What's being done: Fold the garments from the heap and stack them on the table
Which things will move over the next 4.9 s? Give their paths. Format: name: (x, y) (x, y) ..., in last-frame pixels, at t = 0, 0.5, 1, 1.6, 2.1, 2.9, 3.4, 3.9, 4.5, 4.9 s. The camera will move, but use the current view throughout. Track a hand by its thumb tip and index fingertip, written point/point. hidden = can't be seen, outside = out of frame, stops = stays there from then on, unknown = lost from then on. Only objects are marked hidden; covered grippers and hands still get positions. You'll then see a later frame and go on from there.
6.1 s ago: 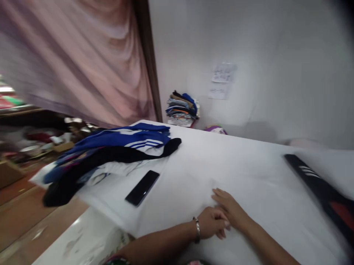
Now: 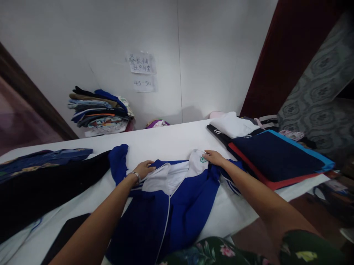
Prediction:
blue and white zip-up jacket: (170, 202) (168, 208) (171, 216) (172, 214) (171, 214) (172, 202) (171, 168) (172, 171) (174, 173) (172, 175)
left hand: (156, 167)/(156, 164) (142, 201)/(152, 200) (151, 193)/(153, 187) (155, 186)/(152, 191) (154, 179)/(149, 191) (155, 161)/(154, 163) (159, 130)/(160, 128) (143, 184)/(139, 181) (152, 195)/(143, 184) (147, 195)/(143, 184)
right hand: (203, 155)/(203, 153) (215, 189)/(212, 189) (210, 195)/(205, 179) (206, 201)/(200, 186) (200, 188)/(201, 182) (208, 151)/(210, 148) (182, 129)/(182, 125) (200, 176)/(198, 168) (227, 154)/(222, 151) (178, 188)/(176, 175)

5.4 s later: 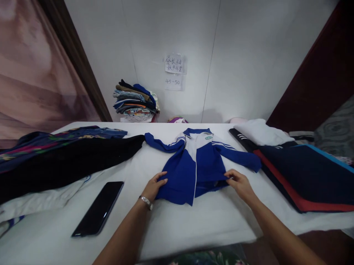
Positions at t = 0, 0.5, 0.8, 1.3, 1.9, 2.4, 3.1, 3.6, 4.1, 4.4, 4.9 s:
blue and white zip-up jacket: (195, 165) (200, 167) (199, 167) (202, 169) (201, 170) (200, 168) (198, 168) (200, 169) (201, 164) stops
left hand: (169, 179)/(168, 173) (172, 183)/(172, 178) (172, 183)/(171, 178) (171, 181)/(168, 177) (170, 170)/(169, 170) (164, 140)/(165, 144) (166, 141)/(166, 140) (196, 167)/(196, 159) (205, 180)/(208, 170) unknown
right hand: (226, 180)/(223, 178) (222, 197)/(212, 184) (221, 183)/(212, 180) (228, 203)/(215, 193) (212, 199)/(206, 196) (201, 187)/(197, 174) (201, 186)/(196, 174) (238, 160)/(237, 153) (262, 130)/(256, 128) (246, 141)/(239, 138) (234, 165)/(230, 161)

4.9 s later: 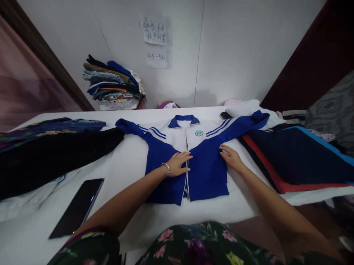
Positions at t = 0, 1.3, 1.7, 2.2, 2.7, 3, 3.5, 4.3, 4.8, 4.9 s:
left hand: (189, 170)/(193, 159) (170, 182)/(173, 180) (180, 189)/(182, 189) (182, 193)/(182, 194) (155, 194)/(164, 184) (141, 205)/(154, 190) (177, 202)/(176, 182) (191, 196)/(197, 192) (188, 194)/(192, 195) (189, 197)/(193, 196)
right hand: (221, 153)/(218, 149) (202, 196)/(199, 191) (205, 195)/(198, 196) (196, 195)/(182, 188) (192, 192)/(184, 189) (188, 198)/(181, 197) (189, 198)/(179, 193) (224, 170)/(224, 162) (221, 153)/(218, 157) (223, 155)/(221, 157)

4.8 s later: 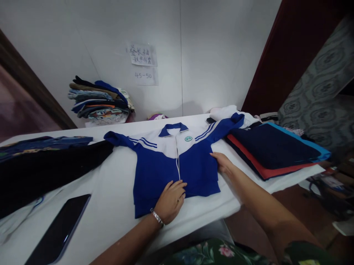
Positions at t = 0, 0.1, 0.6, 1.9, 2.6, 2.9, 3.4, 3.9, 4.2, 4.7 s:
left hand: (182, 194)/(187, 195) (183, 197)/(187, 196) (194, 216)/(194, 191) (165, 152)/(163, 147) (161, 146)/(157, 142) (155, 143)/(149, 141) (131, 138)/(126, 137) (128, 136)/(126, 135) (144, 138)/(141, 134) (175, 152)/(175, 145)
right hand: (210, 152)/(208, 156) (212, 154)/(211, 156) (196, 165)/(195, 154) (173, 176)/(171, 166) (173, 176)/(171, 166) (173, 176)/(171, 166) (173, 177)/(170, 166) stops

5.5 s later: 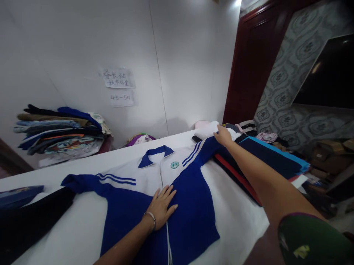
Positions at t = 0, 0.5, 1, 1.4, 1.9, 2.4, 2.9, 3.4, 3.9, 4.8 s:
blue and white zip-up jacket: (164, 197) (164, 198) (165, 206) (166, 207) (166, 207) (154, 209) (152, 211) stops
left hand: (177, 205)/(180, 189) (177, 206)/(178, 191) (183, 180)/(178, 166) (169, 163)/(166, 161) (154, 124)/(157, 129) (118, 134)/(117, 132) (133, 139)/(131, 137) (167, 235)/(182, 223) (185, 246)/(190, 216) (193, 251)/(192, 217)
right hand: (215, 134)/(215, 128) (220, 125)/(224, 127) (177, 155)/(183, 152) (201, 189)/(200, 176) (202, 205)/(202, 184) (163, 235)/(156, 219) (170, 218)/(168, 202) (180, 191)/(176, 187) (177, 179)/(179, 166) (163, 169)/(167, 162)

